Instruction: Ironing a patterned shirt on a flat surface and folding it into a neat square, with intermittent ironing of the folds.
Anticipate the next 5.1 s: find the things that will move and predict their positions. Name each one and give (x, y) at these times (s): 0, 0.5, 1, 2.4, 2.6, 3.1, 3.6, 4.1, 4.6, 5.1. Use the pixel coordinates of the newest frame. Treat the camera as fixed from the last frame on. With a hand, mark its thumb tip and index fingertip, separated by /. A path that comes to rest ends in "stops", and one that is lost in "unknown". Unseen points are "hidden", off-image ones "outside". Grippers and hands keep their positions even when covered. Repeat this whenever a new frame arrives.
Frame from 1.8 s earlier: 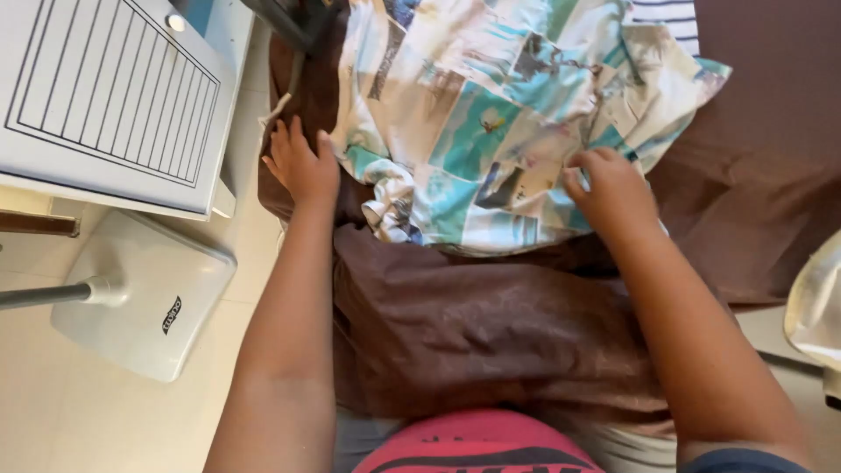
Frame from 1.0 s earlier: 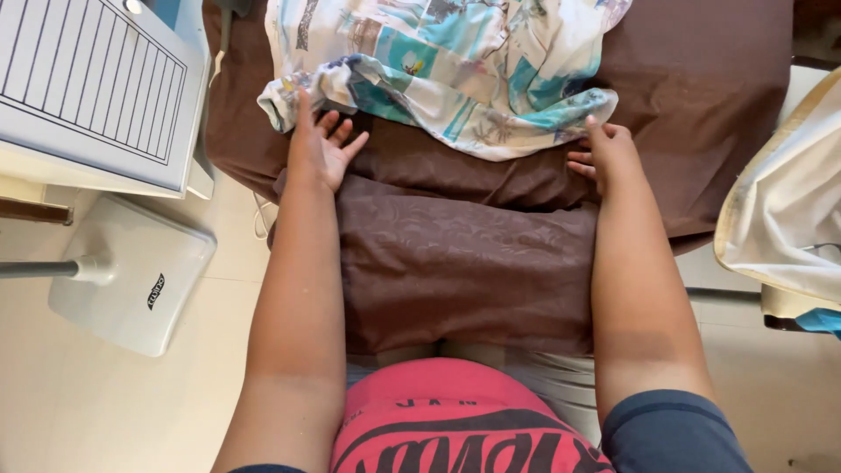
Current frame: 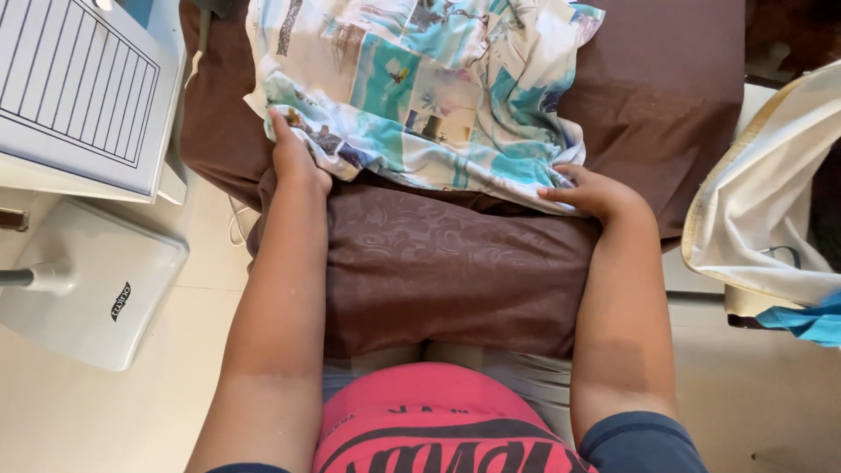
teal and white patterned shirt: (420, 85) (464, 74) (457, 32) (473, 59) (459, 48) (453, 59) (445, 63) (436, 97) (437, 88) (448, 98)
left hand: (277, 104)/(304, 119) (264, 104)/(266, 96) (282, 2)/(298, 1) outside (285, 35)/(255, 24) (299, 87)/(280, 92) (225, 84)/(219, 93) (261, 158)/(250, 161) (365, 102)/(345, 87) (373, 137)/(350, 111)
right hand: (537, 192)/(556, 171) (707, 153)/(704, 131) (727, 37)/outside (694, 89)/(737, 77) (645, 137)/(655, 124) (620, 107)/(631, 117) (688, 166)/(696, 152) (619, 220)/(639, 209) (642, 76)/(650, 61) (672, 56)/(686, 59)

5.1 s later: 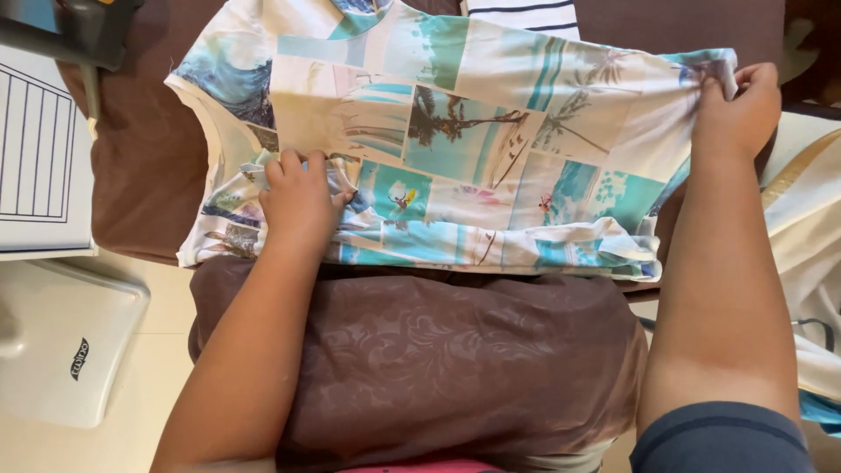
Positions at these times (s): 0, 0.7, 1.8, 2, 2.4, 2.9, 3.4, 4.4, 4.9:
left hand: (350, 193)/(319, 161) (292, 189)/(270, 175) (209, 176)/(198, 178) (186, 167)/(181, 175) (180, 182)/(171, 209) (185, 226)/(177, 240) (273, 184)/(264, 124) (196, 197)/(153, 193) (217, 220)/(204, 244)
right hand: (716, 78)/(736, 86) (617, 255)/(624, 236) (653, 231)/(664, 236) (643, 228)/(648, 232) (648, 250)/(646, 268) (658, 268)/(657, 280) (638, 219)/(654, 192) (647, 247)/(669, 239) (650, 231)/(663, 236)

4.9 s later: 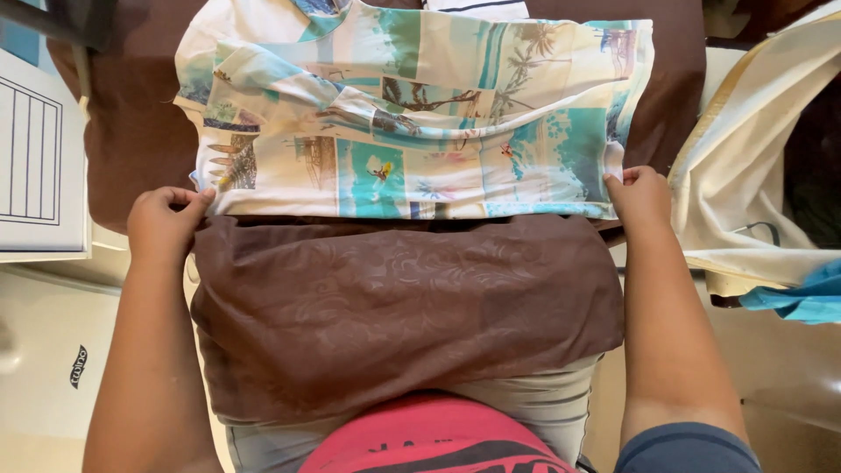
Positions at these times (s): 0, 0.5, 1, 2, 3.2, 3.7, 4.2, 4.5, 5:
left hand: (210, 190)/(199, 214) (181, 193)/(169, 199) (205, 158)/(173, 133) (277, 123)/(210, 86) (268, 125)/(228, 98) stops
right hand: (609, 176)/(621, 180) (619, 189)/(622, 201) (598, 156)/(622, 127) (580, 117)/(622, 95) (604, 127)/(611, 100) stops

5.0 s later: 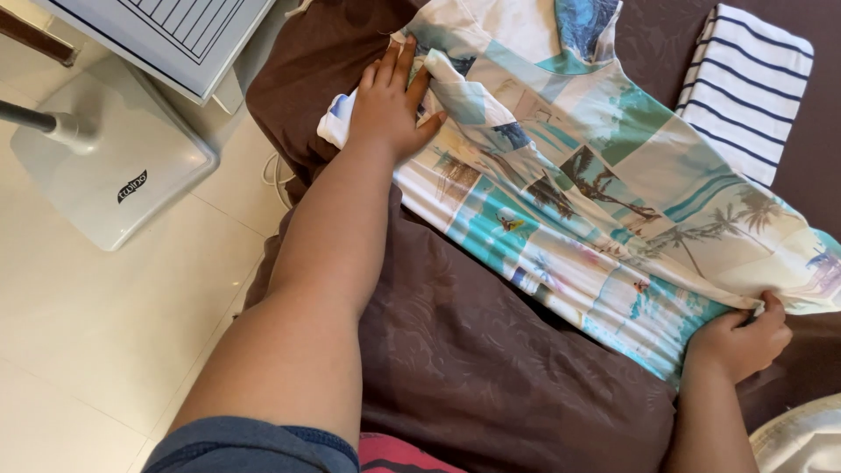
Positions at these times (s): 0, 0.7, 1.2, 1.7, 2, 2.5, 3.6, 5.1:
teal and white patterned shirt: (578, 181) (575, 189) (578, 193) (582, 192) (594, 201) (633, 139) (671, 138) (584, 192)
left hand: (445, 111)/(427, 65) (436, 120)/(419, 65) (460, 125)/(461, 56) (465, 87)/(434, 40) (463, 103)/(443, 98) outside (401, 44)/(405, 43) (484, 138)/(499, 115)
right hand: (748, 316)/(772, 292) (747, 310)/(769, 293) (761, 311)/(768, 320) (771, 316)/(799, 318) (785, 335)/(799, 315) unknown

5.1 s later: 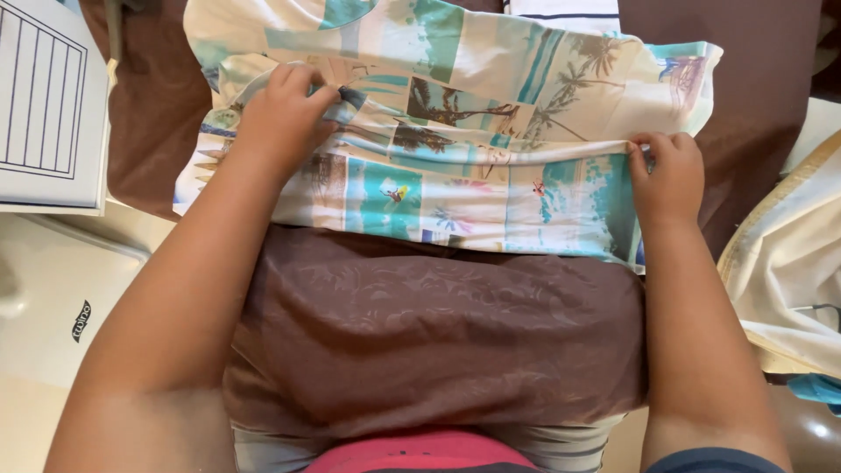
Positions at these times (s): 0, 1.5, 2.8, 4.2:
teal and white patterned shirt: (447, 129) (439, 132) (438, 137) (420, 123)
left hand: (327, 126)/(326, 99) (175, 190)/(162, 190) (175, 185)/(174, 180) (214, 19)/(211, 21)
right hand: (632, 146)/(633, 142) (636, 211)/(665, 202) (652, 224)/(664, 239) (305, 63)/(300, 29)

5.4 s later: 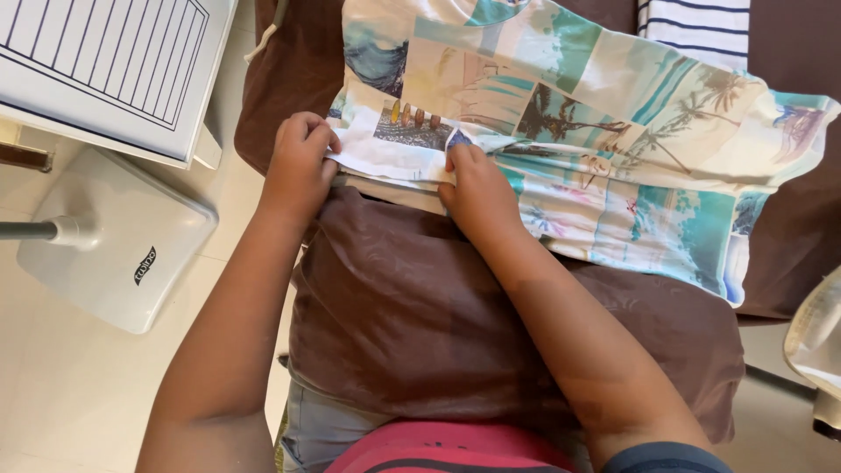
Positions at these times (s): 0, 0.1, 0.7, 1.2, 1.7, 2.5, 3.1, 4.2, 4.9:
teal and white patterned shirt: (559, 138) (560, 140) (564, 136) (561, 132) (528, 143) (528, 143) (536, 131) (554, 129) (554, 129)
black corded clothes iron: hidden hidden hidden hidden outside (431, 60) (393, 138) (424, 153) (548, 216)
left hand: (327, 155)/(330, 153) (329, 158)/(332, 157) (355, 109)/(339, 107) (399, 160)/(389, 115) (404, 170)/(392, 114) (406, 163)/(392, 104) (318, 164)/(311, 177) (284, 163)/(283, 143) (458, 119)/(467, 111)
right hand: (445, 186)/(449, 169) (444, 193)/(435, 167) (458, 174)/(458, 171) (436, 190)/(448, 187) outside (412, 17)/(437, 15) (365, 110)/(399, 102) (405, 143)/(437, 131) (524, 202)/(556, 186)

